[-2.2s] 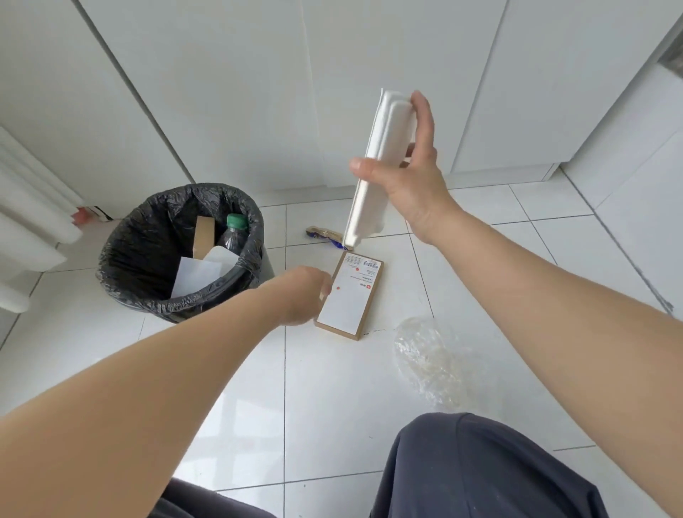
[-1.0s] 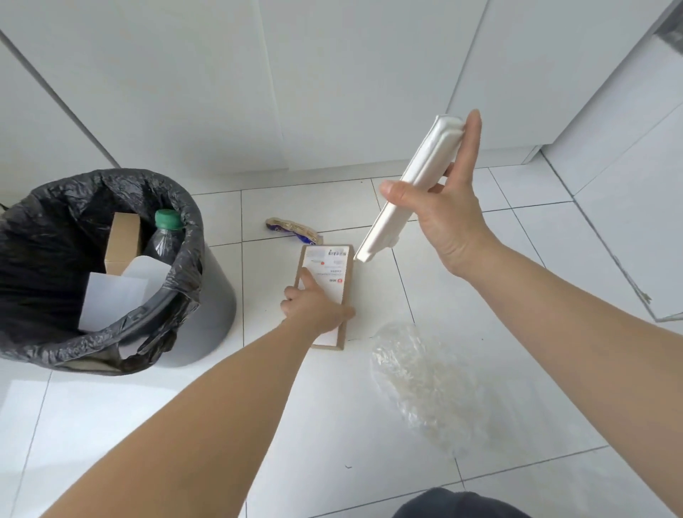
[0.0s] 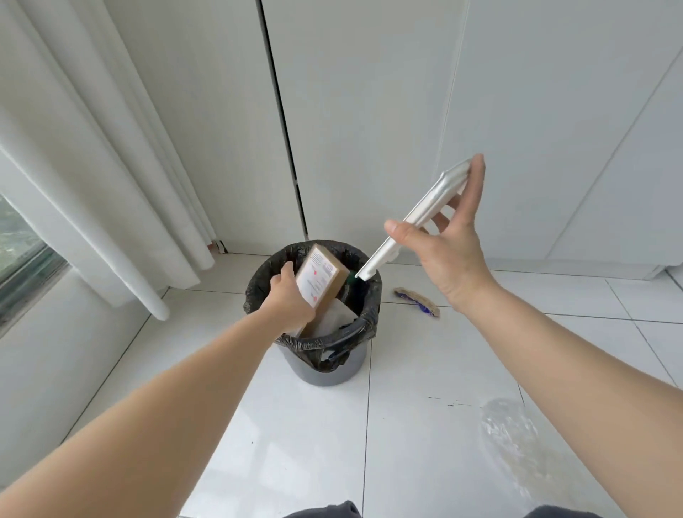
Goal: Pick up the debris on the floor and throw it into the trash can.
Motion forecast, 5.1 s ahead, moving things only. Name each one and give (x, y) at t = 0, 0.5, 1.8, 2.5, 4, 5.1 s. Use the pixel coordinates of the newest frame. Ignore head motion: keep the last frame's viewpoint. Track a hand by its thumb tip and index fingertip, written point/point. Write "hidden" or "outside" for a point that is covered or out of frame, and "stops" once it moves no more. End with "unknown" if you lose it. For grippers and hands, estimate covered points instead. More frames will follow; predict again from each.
white foam tray: (416, 218) (337, 284) (287, 302) stops
tan and blue snack wrapper: (417, 302) (417, 302) (417, 302) (417, 302) (461, 277) (331, 318)
crumpled clear plastic bag: (523, 451) (523, 451) (523, 451) (551, 435) (505, 315) (385, 251)
left hand: (308, 310)/(288, 260) (263, 280)/(265, 254) (410, 277)/(417, 275) (479, 342)/(481, 345) (451, 276)/(450, 280) (295, 309)/(277, 281)
right hand: (389, 222)/(474, 155) (343, 287)/(362, 228) (478, 328)/(472, 320) (555, 401)/(549, 407) (526, 294)/(521, 288) (426, 223)/(432, 212)

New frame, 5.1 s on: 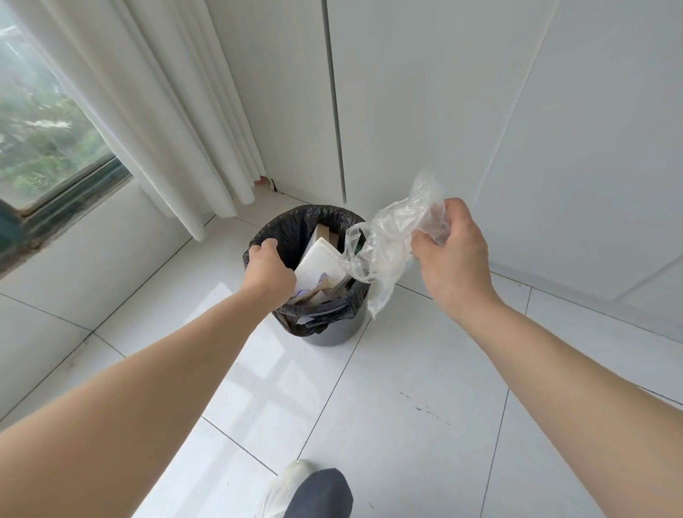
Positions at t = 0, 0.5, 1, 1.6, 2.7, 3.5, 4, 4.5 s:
crumpled clear plastic bag: (393, 240) (322, 251) (308, 267) (299, 264) (282, 268) stops
left hand: (274, 273)/(272, 241) (263, 272)/(279, 249) (257, 296)/(273, 273) (258, 299)/(277, 277) (281, 298)/(258, 278) outside unknown
right hand: (418, 230)/(426, 220) (345, 242)/(347, 231) (331, 275)/(329, 273) (315, 259)/(321, 252) (360, 276)/(364, 270) outside unknown

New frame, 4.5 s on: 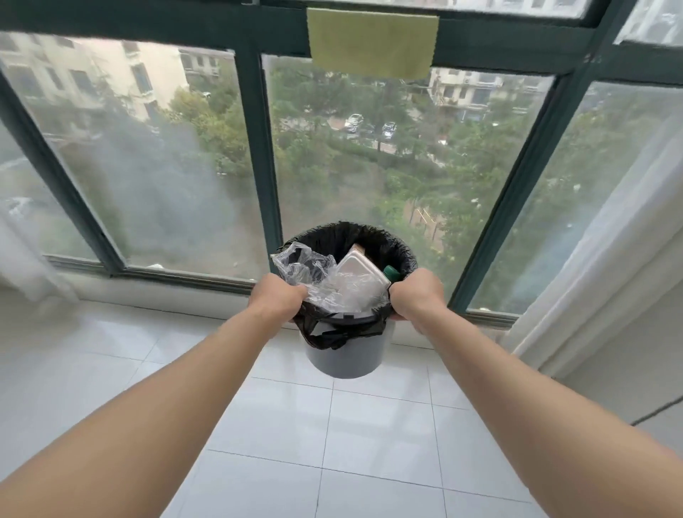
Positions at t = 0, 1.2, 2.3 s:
gray trash can with black liner: (345, 297) (345, 297) (154, 302)
left hand: (304, 289)/(298, 299) (64, 253)/(62, 254) (129, 311)/(130, 306)
right hand: (399, 291)/(393, 291) (133, 244)/(145, 246) (172, 310)/(181, 307)

